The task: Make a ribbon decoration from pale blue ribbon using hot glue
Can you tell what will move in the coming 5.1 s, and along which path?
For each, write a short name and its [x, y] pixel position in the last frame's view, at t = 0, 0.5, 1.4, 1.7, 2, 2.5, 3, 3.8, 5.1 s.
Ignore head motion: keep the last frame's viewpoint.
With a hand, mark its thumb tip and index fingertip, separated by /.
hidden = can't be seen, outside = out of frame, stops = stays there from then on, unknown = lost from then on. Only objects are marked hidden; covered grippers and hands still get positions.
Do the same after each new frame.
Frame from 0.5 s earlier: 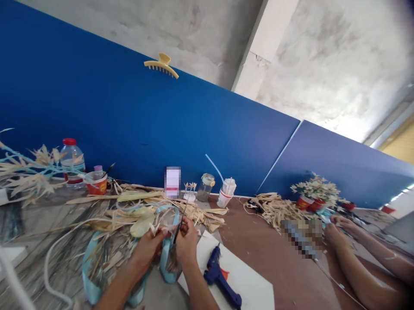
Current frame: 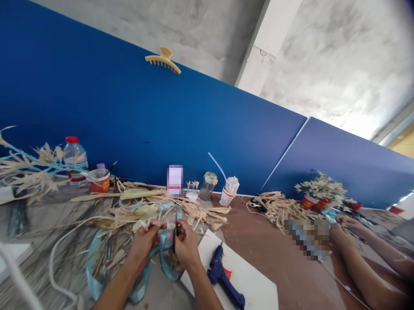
black-handled scissors: [175, 232] [172, 241] [170, 243] [171, 244] [171, 244] [172, 239] [178, 246] [180, 251] [183, 255]
small corn husk flower: [154, 226] [149, 224] [148, 225] stops
left hand: [164, 222]/[162, 227] [161, 220]/[157, 225] [161, 220]/[158, 225] [161, 220]/[158, 226] [160, 219]/[158, 226] [160, 220]/[156, 225] [155, 218]/[155, 222] [156, 220]/[153, 227] [157, 223]/[154, 234]
right hand: [169, 234]/[172, 221] [169, 246]/[166, 239] [168, 246]/[163, 241] [169, 247]/[163, 241] [171, 247]/[163, 240] [171, 245]/[166, 241] [173, 251]/[169, 245] [175, 260]/[170, 254] [177, 262]/[172, 258]

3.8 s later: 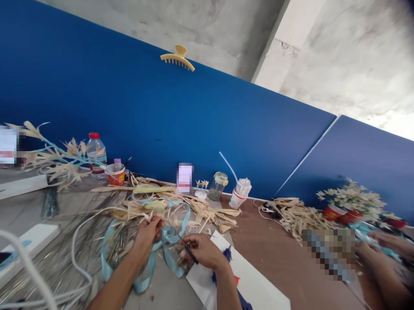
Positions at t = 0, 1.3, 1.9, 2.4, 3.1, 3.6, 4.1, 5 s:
black-handled scissors: [187, 248] [188, 253] [189, 255] [189, 256] [190, 255] [190, 254] [189, 253] [196, 228]
small corn husk flower: [152, 219] [155, 218] [156, 218] [157, 218] [155, 218] [156, 218] [156, 219] [164, 222]
left hand: [165, 215]/[162, 221] [165, 219]/[162, 228] [166, 220]/[162, 230] [165, 221]/[161, 230] [165, 220]/[161, 230] [165, 219]/[161, 229] [166, 219]/[162, 229] [177, 222]/[173, 231]
right hand: [182, 257]/[177, 250] [183, 259]/[179, 255] [184, 261]/[181, 257] [184, 262]/[181, 258] [186, 260]/[183, 255] [185, 260]/[183, 255] [184, 261]/[183, 256] [189, 239]/[184, 225]

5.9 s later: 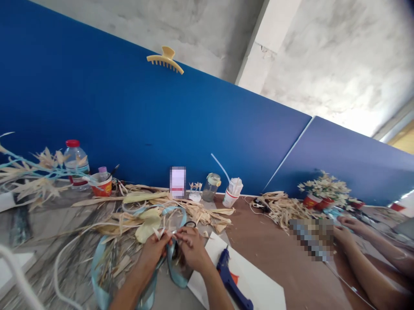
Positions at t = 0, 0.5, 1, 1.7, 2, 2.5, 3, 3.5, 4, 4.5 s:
small corn husk flower: [162, 234] [167, 238] [168, 235] [177, 233] [181, 233] [176, 232] [173, 228] [175, 230] [178, 235] [179, 237]
right hand: [182, 241]/[172, 236] [179, 240]/[175, 241] [186, 234]/[183, 225] [181, 233]/[180, 242] [187, 231]/[187, 238] [192, 229]/[188, 226] [188, 236]/[184, 225] [186, 236]/[183, 222] [185, 239]/[183, 217] [183, 239]/[182, 218]

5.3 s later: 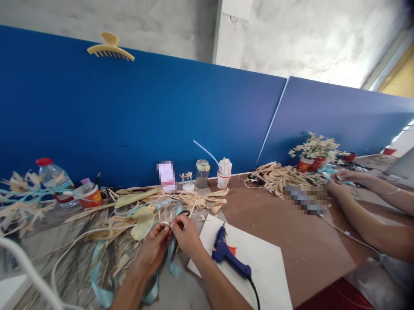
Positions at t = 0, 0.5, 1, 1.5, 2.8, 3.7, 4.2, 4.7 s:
small corn husk flower: [166, 222] [163, 222] [166, 224] [168, 225] [149, 221] [170, 225] [172, 229] [162, 224]
left hand: [172, 225]/[169, 226] [172, 227]/[168, 224] [175, 228]/[174, 228] [175, 229]/[174, 227] [156, 220]/[155, 226] [172, 226]/[174, 235] [177, 235]/[174, 242] [168, 225]/[167, 225]

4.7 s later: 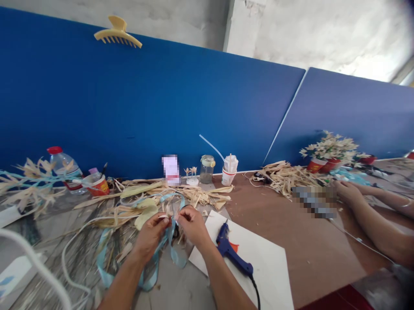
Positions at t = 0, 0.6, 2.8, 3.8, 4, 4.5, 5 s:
blue hot glue gun: [230, 251] [230, 251] [230, 251] [222, 247] [222, 245] [232, 238] [192, 230]
left hand: [171, 218]/[170, 217] [173, 219]/[172, 217] [168, 216]/[166, 216] [167, 222]/[165, 224] stops
right hand: [178, 216]/[178, 221] [176, 217]/[174, 222] [191, 204]/[191, 203] [233, 262]/[228, 249] [235, 256]/[228, 246] [231, 236]/[229, 229] [191, 241]/[189, 235]

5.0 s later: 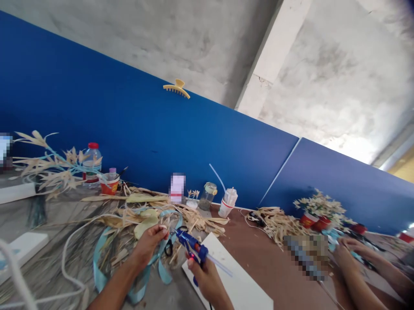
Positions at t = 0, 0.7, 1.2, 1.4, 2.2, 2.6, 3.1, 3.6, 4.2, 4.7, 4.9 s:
right hand: [189, 258]/[185, 254] [183, 260]/[182, 255] [183, 261]/[180, 257] [183, 261]/[181, 256] [183, 262]/[181, 258] [183, 263]/[181, 258] [184, 262]/[181, 258] [185, 262]/[181, 258] [184, 263]/[181, 256] [188, 259]/[186, 255] [195, 252]/[196, 255]

